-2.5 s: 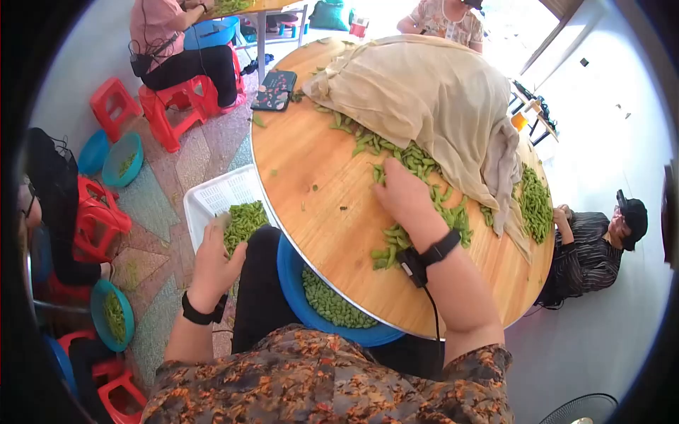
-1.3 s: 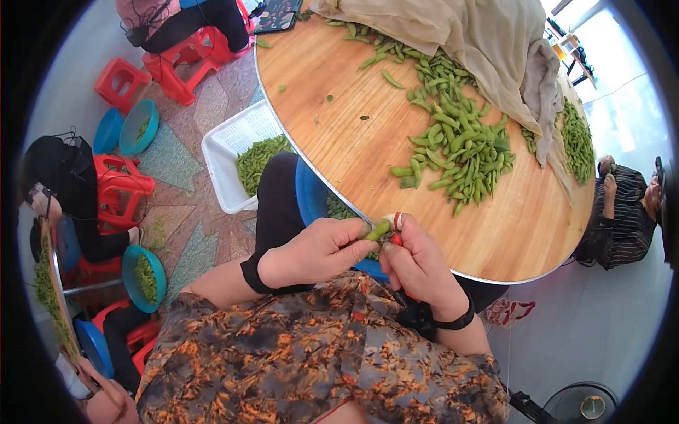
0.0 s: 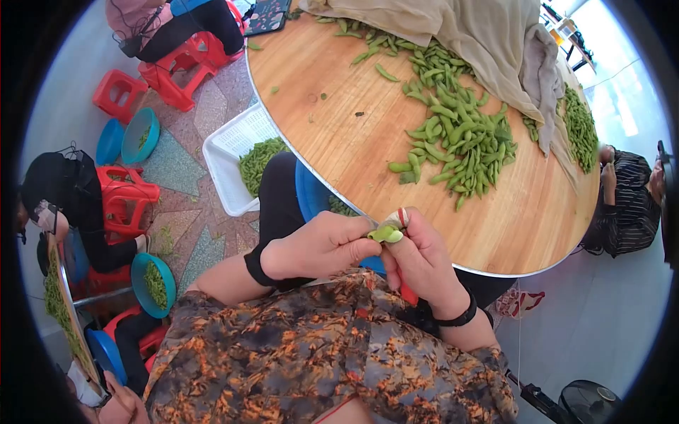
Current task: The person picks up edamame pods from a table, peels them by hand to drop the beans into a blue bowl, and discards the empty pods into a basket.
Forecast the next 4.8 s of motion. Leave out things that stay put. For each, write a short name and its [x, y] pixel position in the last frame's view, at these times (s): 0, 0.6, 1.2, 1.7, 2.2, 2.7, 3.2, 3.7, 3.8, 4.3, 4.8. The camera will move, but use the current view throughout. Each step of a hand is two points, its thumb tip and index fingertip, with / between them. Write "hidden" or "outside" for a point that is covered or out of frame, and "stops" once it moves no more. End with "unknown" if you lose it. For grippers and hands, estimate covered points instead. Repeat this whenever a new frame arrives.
small red-handled knife: [406, 288] [415, 283] [410, 276] hidden hidden hidden [425, 238] [433, 275] [432, 275] [424, 283] [403, 252]
green edamame pod: [385, 233] [393, 233] [394, 221] [385, 228] [372, 198] [251, 172] hidden hidden hidden hidden hidden
green edamame pod: [400, 166] [400, 166] [400, 166] [400, 166] [400, 166] [397, 168] [395, 211] [405, 220] [405, 222] [406, 229] [377, 236]
left hand: [378, 251]/[370, 246] [378, 250]/[369, 249] [381, 235]/[366, 244] [370, 232]/[375, 231] [359, 255]/[369, 242] [336, 264]/[324, 259] [394, 223]/[394, 231] [394, 237]/[376, 239] [394, 238]/[376, 241] [395, 248]/[380, 253] [369, 240]/[353, 256]
right hand: [390, 232]/[385, 238] [393, 232]/[393, 232] [392, 228]/[390, 228] [387, 235]/[395, 220] [371, 206]/[374, 177] [413, 165]/[408, 142] [407, 202]/[415, 174] [413, 238]/[407, 228] [415, 235]/[410, 226] [410, 234]/[405, 231] [384, 243]/[389, 227]

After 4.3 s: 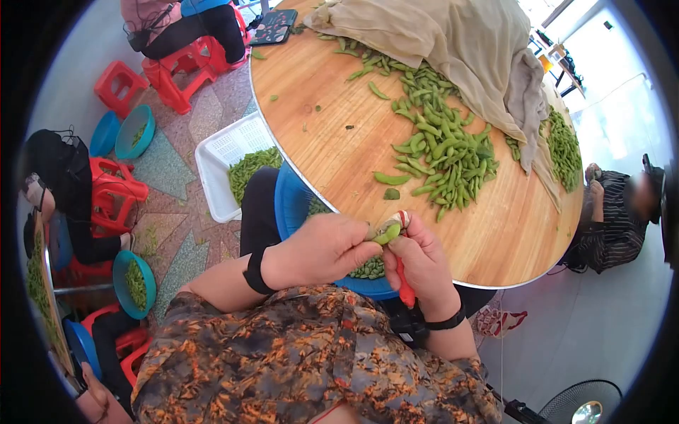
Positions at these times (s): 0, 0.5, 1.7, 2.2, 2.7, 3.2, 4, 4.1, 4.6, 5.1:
small red-handled knife: [404, 284] [384, 255] hidden [417, 227] [390, 240] hidden hidden hidden [447, 201] [463, 230]
green edamame pod: [387, 233] [360, 239] hidden hidden hidden hidden hidden hidden hidden hidden
green edamame pod: [392, 178] [392, 178] [394, 164] [367, 213] [372, 235] [359, 246] [303, 194] [264, 164] hidden hidden
left hand: [377, 249]/[362, 255] [352, 240]/[336, 256] [292, 198]/[307, 178] [355, 218]/[371, 225] [365, 250]/[352, 246] [352, 225]/[349, 251] [294, 207]/[306, 194] [264, 186]/[270, 168] [385, 196]/[405, 176] [369, 269]/[398, 255]
right hand: [392, 237]/[386, 234] [366, 245]/[371, 230] [408, 179]/[405, 155] [404, 227]/[399, 211] [380, 245]/[380, 230] [369, 251]/[364, 234] [428, 196]/[430, 178] [425, 195]/[421, 176] [434, 190]/[438, 172] [450, 212]/[454, 192]

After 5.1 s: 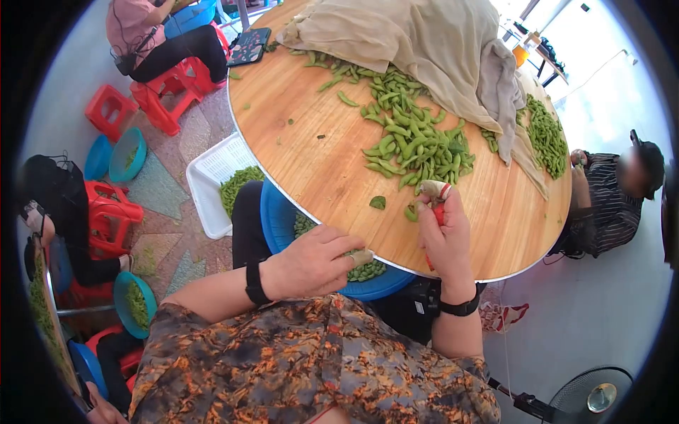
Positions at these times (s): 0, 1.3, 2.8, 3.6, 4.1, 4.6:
small red-handled knife: [436, 225] [404, 246] [345, 252] hidden hidden [377, 270]
green edamame pod: [412, 212] [373, 203] [324, 244] [256, 197] hidden hidden
green edamame pod: hidden hidden [375, 216] [375, 216] [352, 236] [350, 233]
left hand: [345, 270]/[371, 254] [366, 217]/[373, 226] [316, 248]/[300, 255] [251, 207]/[248, 210] [325, 235]/[324, 254] [341, 244]/[338, 245]
right hand: [420, 208]/[423, 188] [399, 198]/[399, 182] [326, 250]/[334, 236] [346, 260]/[346, 250] [367, 240]/[365, 218] [363, 244]/[358, 241]

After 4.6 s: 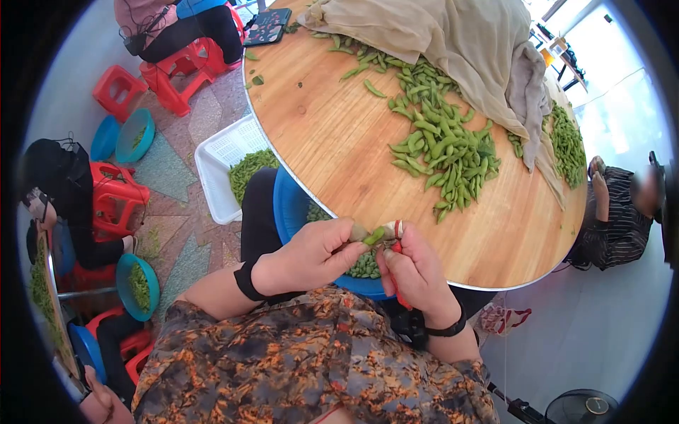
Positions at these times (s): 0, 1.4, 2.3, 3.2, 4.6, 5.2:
small red-handled knife: [400, 278] [378, 265] hidden [416, 292] [394, 299] [394, 250]
green edamame pod: [375, 236] [354, 247] hidden hidden hidden hidden
green edamame pod: hidden hidden [445, 204] [397, 244] [378, 238] [377, 235]
left hand: [365, 249]/[360, 248] [340, 249]/[324, 256] [250, 192]/[252, 182] [387, 260]/[367, 266] [367, 244]/[363, 267] [368, 235]/[360, 255]
right hand: [388, 249]/[382, 245] [362, 257]/[375, 230] [447, 218]/[455, 210] [410, 257]/[403, 250] [384, 249]/[380, 249] [381, 242]/[385, 230]

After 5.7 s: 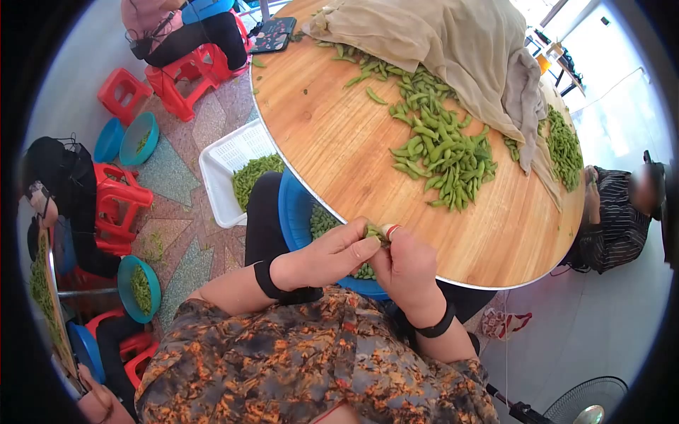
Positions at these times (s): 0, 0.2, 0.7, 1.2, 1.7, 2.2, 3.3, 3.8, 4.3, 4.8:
small red-handled knife: [409, 255] [415, 257] [429, 264] [426, 267] [422, 270] [418, 273] [397, 294] [387, 270] [384, 266] [382, 262]
green edamame pod: [377, 235] [377, 234] [427, 218] [212, 153] hidden hidden hidden hidden hidden hidden
green edamame pod: hidden hidden hidden hidden [387, 204] [401, 228] [384, 244] [362, 256] [348, 255] [355, 255]
left hand: [370, 238]/[373, 249] [374, 237]/[368, 248] [361, 261]/[376, 247] [341, 268]/[354, 258] [372, 210]/[373, 242] [390, 245]/[376, 249] [376, 261]/[362, 261] [354, 261]/[336, 267] [341, 266]/[320, 268] [345, 256]/[345, 257]
right hand: [379, 243]/[385, 233] [380, 246]/[385, 239] [429, 225]/[428, 217] [382, 160]/[381, 132] [409, 215]/[402, 185] [414, 235]/[406, 227] [390, 247]/[389, 252] [368, 268]/[376, 242] [360, 265]/[362, 247] [363, 265]/[366, 247]

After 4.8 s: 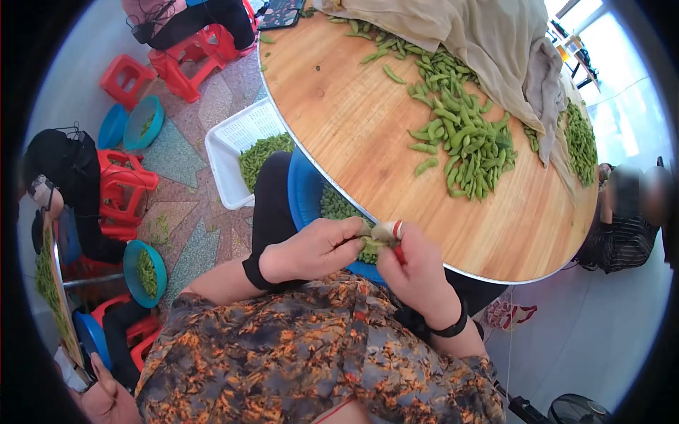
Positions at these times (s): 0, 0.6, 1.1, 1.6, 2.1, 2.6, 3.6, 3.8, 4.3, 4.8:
small red-handled knife: [399, 253] [414, 259] [406, 245] [424, 240] [444, 234] [465, 228] [419, 242] [421, 242] [424, 244] hidden
green edamame pod: [370, 245] [384, 253] [379, 239] [304, 180] hidden hidden hidden hidden hidden hidden
green edamame pod: [425, 165] [425, 165] [425, 165] [425, 165] [423, 173] [415, 226] [400, 238] [397, 237] [399, 237] [384, 245]
left hand: [360, 246]/[360, 246] [364, 249]/[388, 252] [362, 251]/[374, 239] [289, 182]/[302, 173] [360, 203]/[374, 189] [403, 234]/[398, 252] [394, 239]/[377, 240] [387, 243]/[376, 252] [385, 240]/[382, 240] [382, 235]/[376, 249]
right hand: [379, 255]/[382, 237] [394, 254]/[396, 239] [388, 241]/[394, 223] [385, 197]/[385, 178] [437, 180]/[436, 160] [434, 233]/[439, 210] [407, 246]/[407, 225] [401, 248]/[402, 229] [404, 246]/[405, 233] [395, 246]/[397, 238]

